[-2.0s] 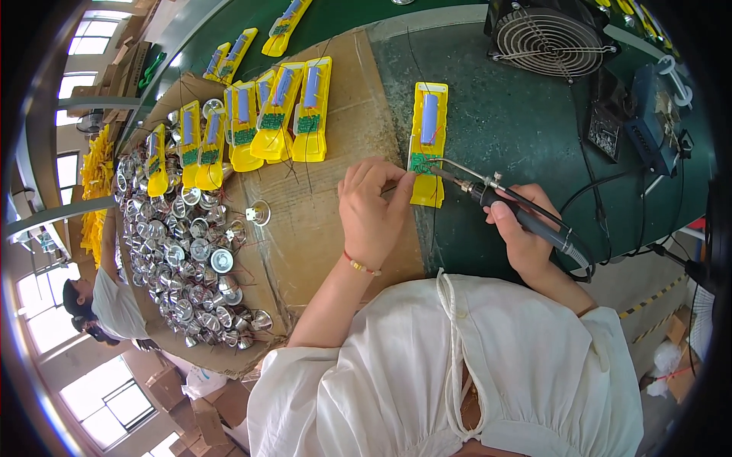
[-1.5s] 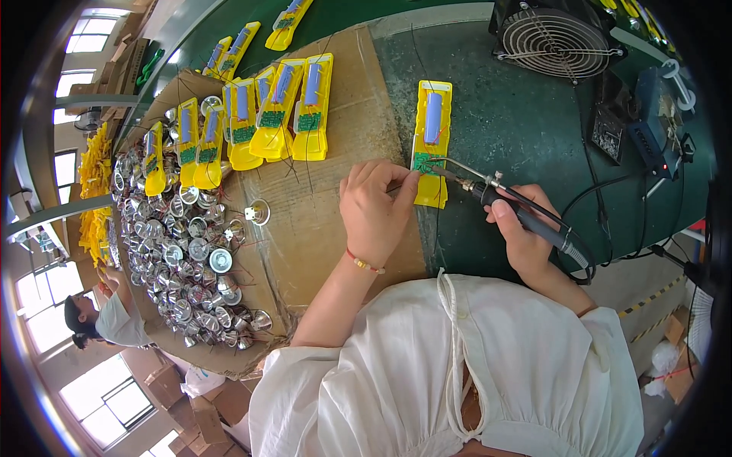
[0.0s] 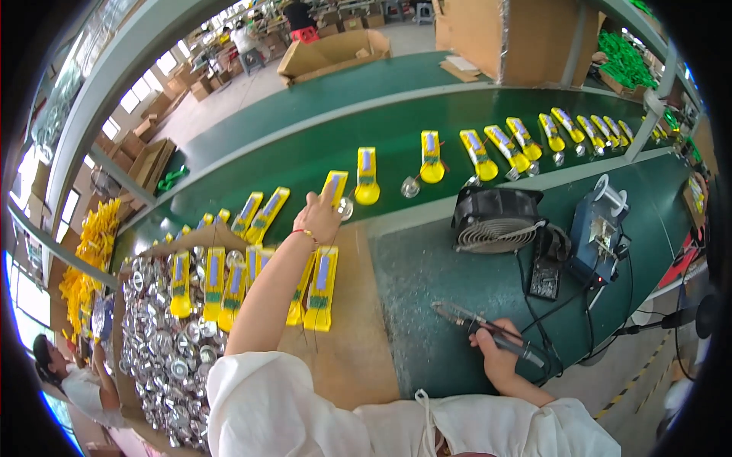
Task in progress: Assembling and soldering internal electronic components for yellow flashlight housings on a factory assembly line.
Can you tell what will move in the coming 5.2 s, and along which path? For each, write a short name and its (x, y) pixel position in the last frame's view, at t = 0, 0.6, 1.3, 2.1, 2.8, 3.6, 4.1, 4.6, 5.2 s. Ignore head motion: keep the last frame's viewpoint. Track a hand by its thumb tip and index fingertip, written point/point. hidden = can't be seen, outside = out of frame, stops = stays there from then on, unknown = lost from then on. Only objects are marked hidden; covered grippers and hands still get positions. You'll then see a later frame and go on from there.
soldering iron with solder feeder: (492, 332) (503, 330) (475, 354) (464, 358) (461, 357) (462, 356) (464, 357) stops
yellow flashlight housing with battery: (332, 194) (403, 316) stops
left hand: (337, 213)/(332, 185) (323, 359)/(304, 349) (345, 356)/(331, 346) (383, 344)/(380, 346) (391, 343)/(387, 344) (388, 341)/(384, 340) (393, 344)/(386, 344) stops
right hand: (480, 328)/(483, 328) (498, 329)/(498, 323) (475, 356)/(479, 348) (450, 356)/(457, 349) (449, 356)/(456, 350) (451, 353)/(456, 346) (453, 353)/(458, 347) stops

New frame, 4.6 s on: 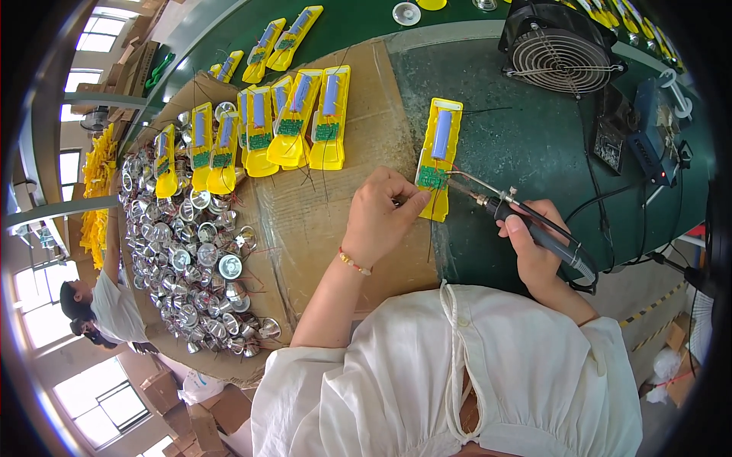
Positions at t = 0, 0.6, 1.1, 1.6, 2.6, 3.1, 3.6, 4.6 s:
soldering iron with solder feeder: (523, 222) (522, 221) (509, 218) (511, 217) (539, 194) (537, 193) (545, 198) (491, 231)
yellow flashlight housing with battery: (438, 159) (438, 159) (438, 159) (438, 159) (401, 28) outside stops
yellow flashlight housing with battery: (331, 118) (331, 118) (331, 118) (331, 118) (337, 106) (340, 100) (394, 172) (394, 172)
silver reflector with wires: (245, 239) (245, 239) (245, 239) (245, 239) (245, 239) (245, 239) (245, 239) (387, 249)
left hand: (424, 195)/(415, 197) (425, 195)/(417, 196) (423, 189)/(414, 193) (423, 188)/(413, 194) (386, 51)/(379, 58) (348, 137)/(346, 109) (326, 228)/(310, 211) (394, 206)/(388, 208)
right hand: (509, 216)/(515, 206) (509, 215)/(515, 208) (496, 213)/(501, 208) (497, 214)/(503, 206) (534, 191)/(537, 185) (534, 192)/(534, 185) (544, 197)/(543, 188) (474, 228)/(483, 217)

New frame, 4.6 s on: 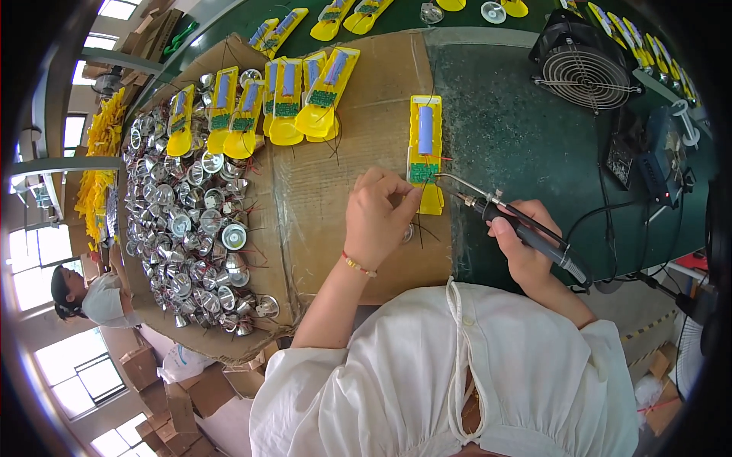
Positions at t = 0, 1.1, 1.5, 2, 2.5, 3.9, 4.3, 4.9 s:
soldering iron with solder feeder: (511, 223) (524, 223) (527, 224) (502, 211) (518, 209) (547, 195) (554, 187) (551, 206)
yellow flashlight housing with battery: (332, 17) (332, 17) (332, 17) (332, 17) (332, 17) outside (418, 119) (420, 167)
silver reflector with wires: (406, 232) (407, 232) hidden hidden hidden (459, 15) stops
left hand: (416, 191)/(409, 192) (416, 193)/(407, 192) (428, 230)/(426, 223) (418, 189)/(411, 191) (416, 187)/(409, 190) (391, 17)/(391, 14) (404, 162)/(399, 155) (297, 203)/(292, 201)
right hand: (496, 218)/(504, 209) (514, 217)/(517, 209) (518, 220)/(520, 210) (487, 205)/(494, 199) (509, 203)/(511, 196) (541, 190)/(544, 188) (556, 184)/(553, 180) (552, 202)/(551, 196)

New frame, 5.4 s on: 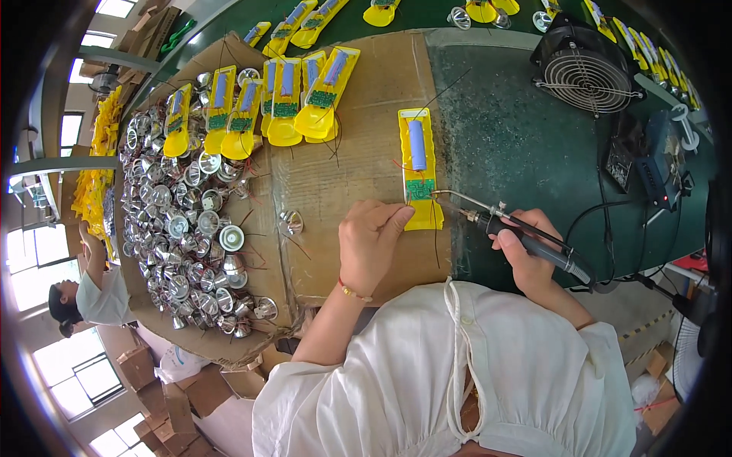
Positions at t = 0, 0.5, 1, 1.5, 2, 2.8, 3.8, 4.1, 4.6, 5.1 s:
soldering iron with solder feeder: (512, 232) (502, 229) (509, 227) (499, 223) (513, 219) (541, 205) (546, 205) (519, 225) (499, 216) (494, 211)
yellow flashlight housing with battery: (319, 19) (319, 19) (319, 19) (319, 19) (319, 19) (343, 12) (413, 158) stops
left hand: (407, 210)/(401, 207) (415, 212)/(411, 213) (415, 209)/(409, 213) (413, 201)/(409, 207) (410, 201)/(404, 207) outside (316, 238)/(314, 232) (392, 213)/(388, 211) (398, 195)/(394, 200) (398, 194)/(393, 201)
right hand: (501, 229)/(506, 221) (491, 226)/(497, 219) (501, 223)/(504, 215) (487, 218)/(492, 212) (505, 215)/(506, 208) (535, 200)/(538, 197) (543, 201)/(541, 194) (508, 220)/(514, 212) (486, 212)/(491, 204) (480, 207)/(484, 201)

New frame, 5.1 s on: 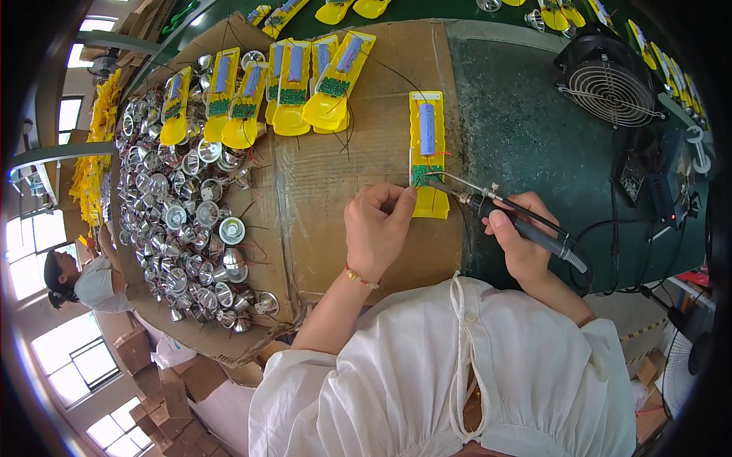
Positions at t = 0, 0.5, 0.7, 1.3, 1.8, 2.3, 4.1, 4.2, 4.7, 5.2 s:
soldering iron with solder feeder: (508, 217) (519, 216) (518, 216) (513, 224) (511, 218) (522, 218) (555, 195) (557, 203) (548, 220) (511, 240)
silver reflector with wires: hidden hidden hidden hidden hidden hidden (227, 185) (227, 185) (326, 222) (406, 252)
left hand: (410, 192)/(403, 199) (409, 189)/(404, 198) (410, 188)/(405, 197) (415, 190)/(409, 196) (414, 190)/(408, 196) (413, 189)/(408, 196) (398, 202)/(371, 161) (294, 201)/(270, 172) (283, 181)/(280, 176) (404, 204)/(396, 207)
right hand: (494, 213)/(498, 205) (504, 211)/(507, 203) (505, 212)/(507, 205) (503, 219)/(506, 213) (499, 215)/(502, 208) (511, 214)/(514, 204) (554, 194)/(552, 189) (555, 199)/(553, 194) (544, 218)/(544, 210) (496, 238)/(502, 227)

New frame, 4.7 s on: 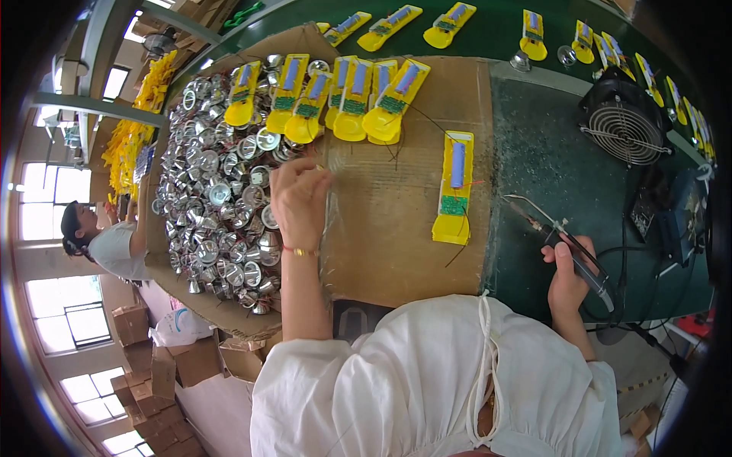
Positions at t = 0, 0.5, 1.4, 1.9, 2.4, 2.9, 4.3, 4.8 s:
soldering iron with solder feeder: (563, 244) (528, 258) (532, 251) (534, 252) (531, 254) (537, 249) (554, 236) (560, 228)
yellow flashlight housing with battery: (450, 25) (450, 25) (450, 25) (450, 25) (450, 25) (450, 25) (493, 20) (455, 159)
silver reflector with wires: (373, 212) (436, 253) (437, 257) (432, 256) (440, 263) (441, 263) (532, 71) (532, 71)
left hand: (329, 180)/(327, 175) (436, 217)/(428, 219) (441, 217)/(432, 220) (419, 230)/(413, 225) (449, 222)/(443, 222) (453, 221)/(445, 221) (482, 44)/(484, 15) (448, 198)/(442, 156)
right hand: (559, 241)/(560, 236) (515, 254)/(521, 246) (522, 245)/(525, 240) (526, 247)/(530, 241) (517, 249)/(522, 243) (530, 245)/(535, 239) (543, 226)/(544, 224) (550, 219)/(549, 220)

